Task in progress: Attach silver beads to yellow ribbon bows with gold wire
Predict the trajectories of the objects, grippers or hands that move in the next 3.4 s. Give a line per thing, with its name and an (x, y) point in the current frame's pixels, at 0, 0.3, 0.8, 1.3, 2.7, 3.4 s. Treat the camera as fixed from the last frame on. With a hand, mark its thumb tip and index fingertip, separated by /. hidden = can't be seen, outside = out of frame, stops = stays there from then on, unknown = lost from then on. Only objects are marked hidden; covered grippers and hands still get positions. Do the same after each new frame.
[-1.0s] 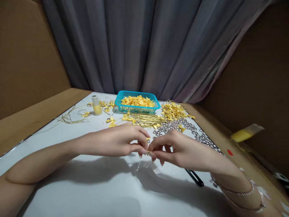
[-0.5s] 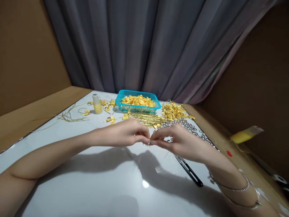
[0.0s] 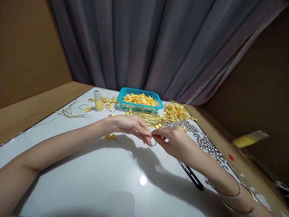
gold wire loop: (153, 141) (153, 143) (151, 145) (151, 145) (151, 159) (163, 163)
yellow ribbon bow with silver bead: hidden (144, 141) hidden hidden (149, 140) (151, 137)
left hand: (151, 136)/(152, 140) (150, 140)/(152, 144) (150, 140)/(151, 144) (148, 140)/(149, 145) (149, 144)/(146, 140) (149, 138)/(150, 137)
right hand: (157, 136)/(151, 140) (154, 140)/(150, 144) (153, 139)/(152, 144) (151, 139)/(153, 147) (156, 154)/(159, 159) (162, 158)/(164, 163)

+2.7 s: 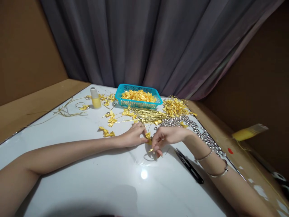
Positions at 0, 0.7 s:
gold wire loop: (151, 156) (163, 159)
left hand: (148, 140)/(146, 137) (149, 135)/(150, 134)
right hand: (156, 150)/(159, 156) (162, 155)/(164, 160)

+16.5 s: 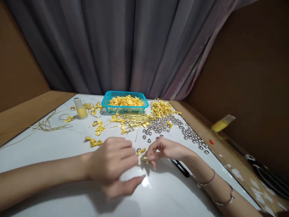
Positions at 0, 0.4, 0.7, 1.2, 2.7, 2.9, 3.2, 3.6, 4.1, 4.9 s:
gold wire loop: (145, 160) (147, 164) (147, 167) (146, 168) (145, 166) (144, 165) (144, 162) (145, 156) stops
left hand: (143, 181)/(138, 169) (146, 166)/(145, 168) (145, 166)/(147, 172) (146, 168)/(151, 174) (145, 165)/(142, 170) (144, 164)/(143, 169) (142, 159)/(143, 163) (139, 157)/(137, 154) (140, 150)/(139, 154) (146, 152)/(143, 157)
right hand: (147, 160)/(150, 165) (148, 165)/(147, 169) (149, 166)/(148, 171) (148, 169)/(148, 174) (146, 165)/(145, 169) (145, 164)/(144, 168) (146, 158)/(145, 165) (149, 155)/(148, 161) (149, 154)/(150, 161) (150, 151)/(148, 157)

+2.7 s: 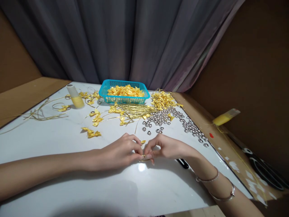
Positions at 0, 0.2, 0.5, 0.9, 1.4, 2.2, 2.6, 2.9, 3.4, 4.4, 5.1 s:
gold wire loop: (144, 159) (144, 157) (144, 154) (145, 148) (145, 148) (146, 149) (147, 149) (148, 150) (148, 150) (146, 151) (147, 154)
yellow ribbon bow with silver bead: (143, 142) (143, 142) (143, 142) (141, 144) (142, 143) (144, 143) (146, 142) (147, 142) (147, 142) (145, 145) (144, 150)
left hand: (145, 157)/(142, 162) (144, 157)/(142, 161) (142, 151)/(142, 155) (139, 150)/(136, 146) (140, 142)/(139, 146) (146, 145)/(143, 150) (147, 143)/(143, 149) (146, 144)/(143, 150) (146, 145)/(142, 150) (147, 147)/(142, 151) (144, 153)/(140, 156)
right hand: (146, 158)/(144, 161) (145, 156)/(143, 160) (146, 151)/(145, 157) (149, 147)/(148, 153) (149, 146)/(149, 153) (150, 144)/(148, 149) (151, 144)/(148, 149) (151, 144)/(148, 149) (151, 144)/(148, 147) (151, 145)/(150, 150) (153, 150)/(148, 153)

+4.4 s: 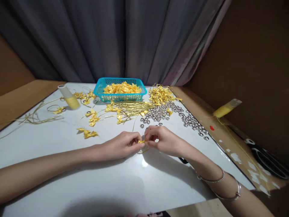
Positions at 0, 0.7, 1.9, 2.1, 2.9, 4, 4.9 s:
gold wire loop: (144, 148) (145, 151) (146, 155) stops
yellow ribbon bow with silver bead: (142, 142) (142, 148) (142, 149) stops
left hand: (144, 145)/(139, 149) (142, 151)/(138, 153) (142, 148)/(140, 153) (143, 151)/(139, 155) (141, 151)/(138, 155) (141, 153)/(141, 158) (140, 150)/(139, 154)
right hand: (149, 142)/(147, 147) (151, 147)/(146, 150) (150, 149)/(145, 150) stops

